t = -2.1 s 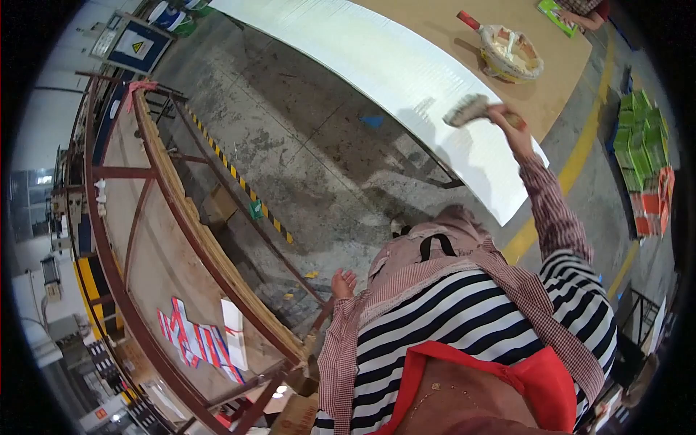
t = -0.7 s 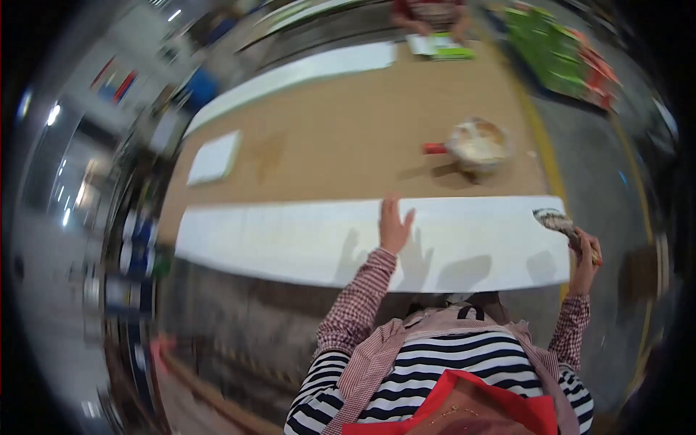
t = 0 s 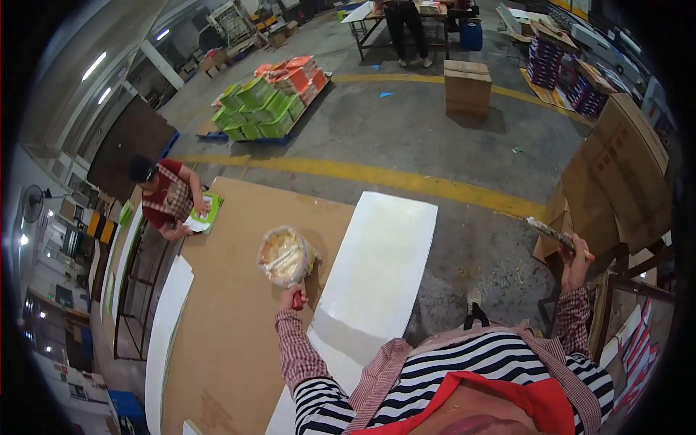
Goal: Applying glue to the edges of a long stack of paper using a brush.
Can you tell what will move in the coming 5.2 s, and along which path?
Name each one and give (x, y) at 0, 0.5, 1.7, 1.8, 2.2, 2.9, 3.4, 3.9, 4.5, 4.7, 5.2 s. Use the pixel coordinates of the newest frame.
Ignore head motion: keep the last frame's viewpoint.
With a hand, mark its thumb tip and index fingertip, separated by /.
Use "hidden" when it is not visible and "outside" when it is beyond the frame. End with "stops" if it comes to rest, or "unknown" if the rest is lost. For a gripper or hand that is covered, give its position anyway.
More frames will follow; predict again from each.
wide glue brush: (555, 236) (586, 170) (445, 44) (429, 39) (384, 53) (322, 64) (306, 61) (312, 50) (321, 54) (313, 56) (281, 72)
plastic-lined glue pot with red handle: (286, 259) (340, 202) (386, 77) (378, 74) (338, 85) (287, 98) (268, 91) (263, 79) (258, 84) (259, 82) (246, 91)
left hand: (300, 285)/(301, 288) (352, 253)/(350, 256) (416, 107)/(416, 114) (410, 103)/(410, 110) (372, 107)/(372, 113) (318, 112)/(318, 120) (290, 111)/(288, 115) (278, 103)/(277, 107) (276, 98)/(277, 102) (279, 96)/(279, 100) (270, 99)/(271, 103)
right hand: (577, 237)/(573, 236) (605, 173)/(599, 172) (458, 36)/(454, 39) (440, 30)/(436, 34) (395, 42)/(393, 46) (331, 53)/(329, 56) (314, 53)/(314, 56) (320, 43)/(320, 45) (329, 45)/(327, 46) (321, 47)/(319, 48) (287, 61)/(285, 63)

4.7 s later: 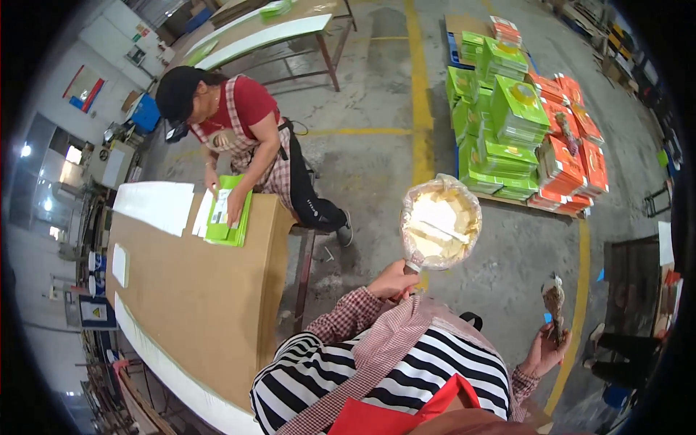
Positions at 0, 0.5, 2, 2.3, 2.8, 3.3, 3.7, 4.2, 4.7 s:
wide glue brush: (556, 308) (523, 217) (377, 14) (359, 6) (328, 1) (268, 15) (247, 21) (239, 20) (232, 26)
plastic-lined glue pot with red handle: (440, 224) (401, 200) (313, 59) (301, 52) (266, 43) (233, 70) (209, 67) (196, 58) (201, 49)
left hand: (420, 278)/(413, 277) (408, 259)/(405, 256) (330, 77)/(326, 87) (317, 64)/(316, 73) (286, 49)/(285, 54) (248, 72)/(250, 79) (220, 70)/(220, 74) (200, 65)/(200, 68) (199, 60)/(200, 62)
right hand: (568, 336)/(566, 332) (552, 229)/(547, 226) (394, 4)/(390, 7) outside outside (275, 5)/(274, 8) (253, 12)/(251, 15) (245, 12)/(242, 14) (234, 18)/(232, 21)

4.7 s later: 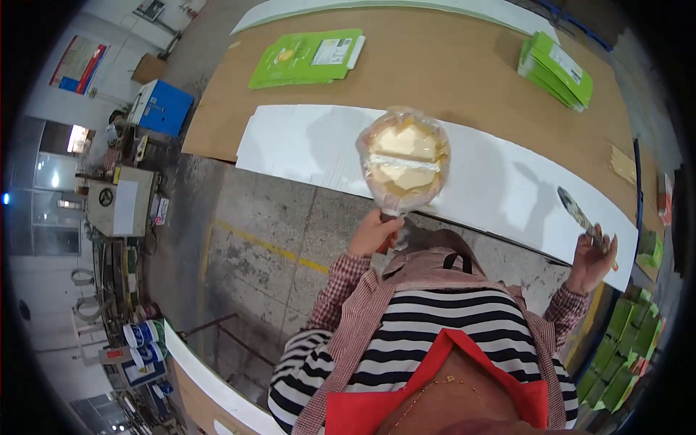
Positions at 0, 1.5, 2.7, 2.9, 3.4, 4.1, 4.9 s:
wide glue brush: (582, 220) (478, 333) (541, 188) (544, 188) (540, 189) (535, 187) (528, 207)
plastic-lined glue pot with red handle: (403, 161) (436, 76) (436, 76) (436, 76) (436, 76) (436, 76) (443, 59)
long fanned stack of white paper: (457, 174) (457, 174) (425, 169) (429, 170) (444, 188) stops
left hand: (402, 221)/(397, 222) (406, 72)/(404, 75) (320, 175)/(328, 193) (324, 176)/(333, 188) (312, 186)/(313, 191) (389, 108)/(380, 98) (440, 51)/(433, 48)
right hand: (615, 241)/(607, 243) (473, 379)/(469, 370) (570, 217)/(562, 216) (574, 219)/(566, 217) (573, 216)/(564, 217) (570, 214)/(560, 214) (557, 241)/(547, 236)

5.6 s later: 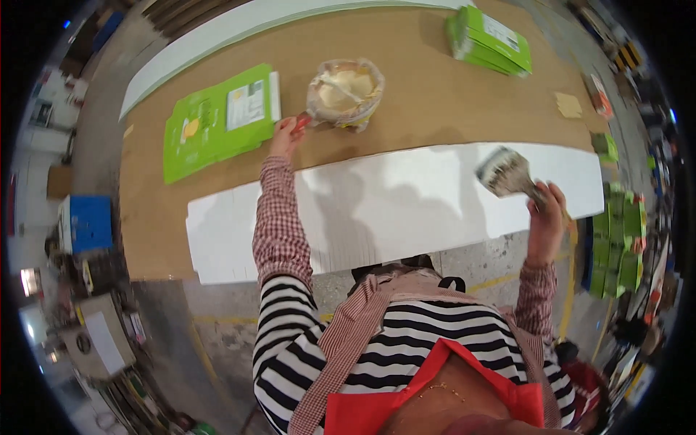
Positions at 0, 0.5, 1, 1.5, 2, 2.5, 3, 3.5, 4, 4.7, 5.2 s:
wide glue brush: (515, 179) (461, 166) (465, 164) (467, 167) (398, 60) (352, 74) (357, 62) (347, 61) (413, 34) (351, 222) (455, 199)
left hand: (289, 120)/(291, 119) (279, 197)/(274, 191) (291, 250)/(278, 236) (287, 244)/(283, 234) (303, 247)/(303, 232) (309, 247)/(308, 231) (309, 244)/(304, 229) (303, 245)/(301, 228) (303, 242)/(298, 226) (306, 245)/(307, 224) (297, 242)/(299, 222)
right hand: (549, 196)/(542, 184) (494, 173)/(488, 170) (499, 160)/(487, 157) (502, 162)/(488, 160) (424, 51)/(418, 49) (341, 56)/(352, 49) (347, 45)/(357, 40) (353, 35)/(357, 40) (425, 19)/(418, 24) (362, 215)/(363, 212) (459, 196)/(464, 196)

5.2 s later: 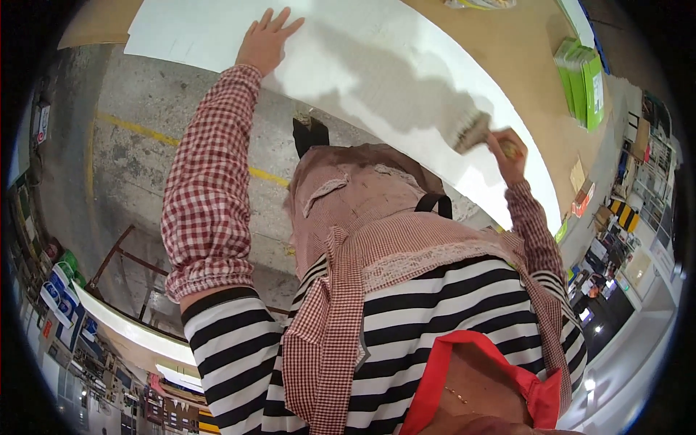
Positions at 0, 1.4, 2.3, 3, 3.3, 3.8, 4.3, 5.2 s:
wide glue brush: (481, 134) (381, 56) (369, 17) (432, 56) (404, 30) (433, 54) (381, 15) (386, 10)
left hand: (277, 38)/(301, 18) (295, 45)/(312, 19) (301, 43)/(321, 20) (299, 45)/(319, 22) (299, 45)/(320, 22) (299, 45)/(319, 21) (305, 47)/(325, 21) (304, 47)/(318, 19)
right hand: (488, 136)/(491, 139) (393, 59)/(399, 57) (390, 16)/(393, 19) (444, 44)/(443, 47) (429, 25)/(427, 26) (459, 53)/(458, 55) (407, 13)/(409, 14) (413, 3)/(413, 7)

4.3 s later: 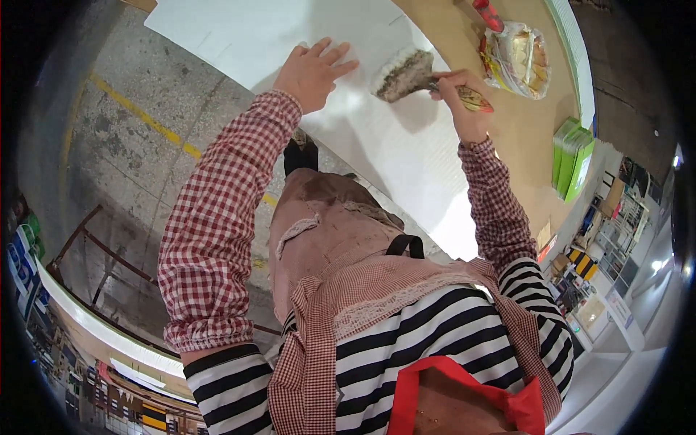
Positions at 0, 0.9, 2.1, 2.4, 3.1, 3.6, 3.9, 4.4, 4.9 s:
wide glue brush: (420, 80) (426, 76) (404, 96) (396, 101) (390, 111) (387, 86) (430, 149) (381, 105) (396, 123)
left hand: (327, 82)/(356, 61) (328, 82)/(350, 57) (329, 71)/(343, 49) (327, 69)/(337, 49) unknown
right hand: (445, 86)/(447, 88) (455, 79)/(453, 82) (419, 92)/(425, 96) (410, 97)/(418, 101) (400, 108)/(410, 111) (405, 97)/(414, 99) (440, 142)/(448, 147) (398, 107)/(404, 106) (413, 130)/(421, 129)

